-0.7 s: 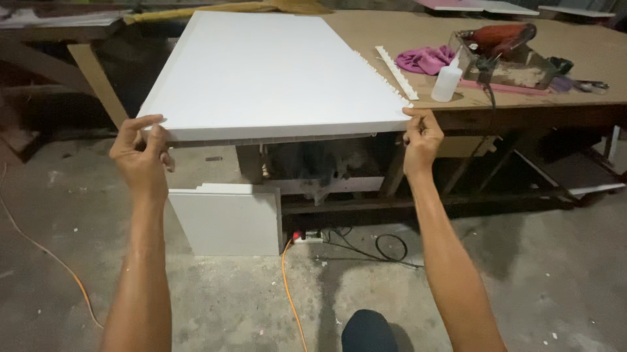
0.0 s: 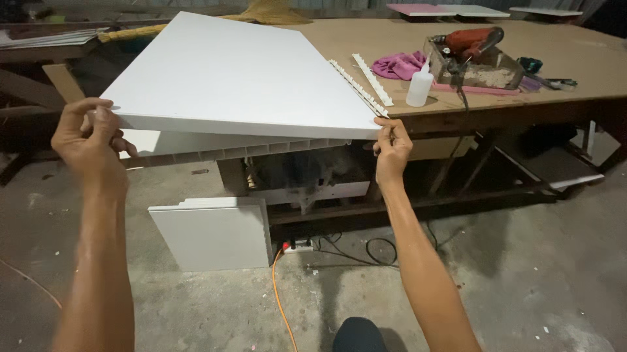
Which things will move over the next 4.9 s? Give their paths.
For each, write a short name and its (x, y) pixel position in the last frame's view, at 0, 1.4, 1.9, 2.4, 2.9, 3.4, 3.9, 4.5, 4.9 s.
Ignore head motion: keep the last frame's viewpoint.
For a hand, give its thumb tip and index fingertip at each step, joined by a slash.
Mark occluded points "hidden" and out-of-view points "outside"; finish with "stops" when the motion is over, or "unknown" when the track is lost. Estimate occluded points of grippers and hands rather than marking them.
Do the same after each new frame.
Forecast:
large white panel with edge trim: (240, 73) (237, 82) (230, 86) (234, 84) (235, 79) (238, 80) (235, 84) (240, 83) (244, 85)
left hand: (104, 107)/(111, 110) (110, 135)/(118, 138) (137, 155)/(124, 136) (148, 154)/(134, 136) (212, 155)/(233, 124) (211, 151)/(226, 131) (213, 151)/(230, 130) (222, 156)/(235, 131) (171, 158)/(141, 135)
right hand: (386, 126)/(375, 124) (380, 125)/(368, 123) (376, 124)/(372, 119) (206, 148)/(242, 121) (217, 143)/(244, 125) (239, 146)/(252, 125) (275, 146)/(294, 120) (344, 136)/(362, 114) (359, 133)/(365, 123)

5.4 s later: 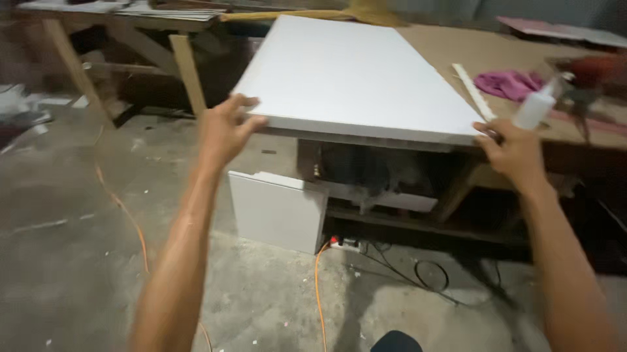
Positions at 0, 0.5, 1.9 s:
large white panel with edge trim: (348, 74) (332, 74) (353, 76)
left hand: (267, 122)/(259, 109) (307, 120)/(260, 94) (344, 138)/(316, 117)
right hand: (476, 138)/(473, 127) (413, 139)/(456, 130) (351, 128)/(384, 118)

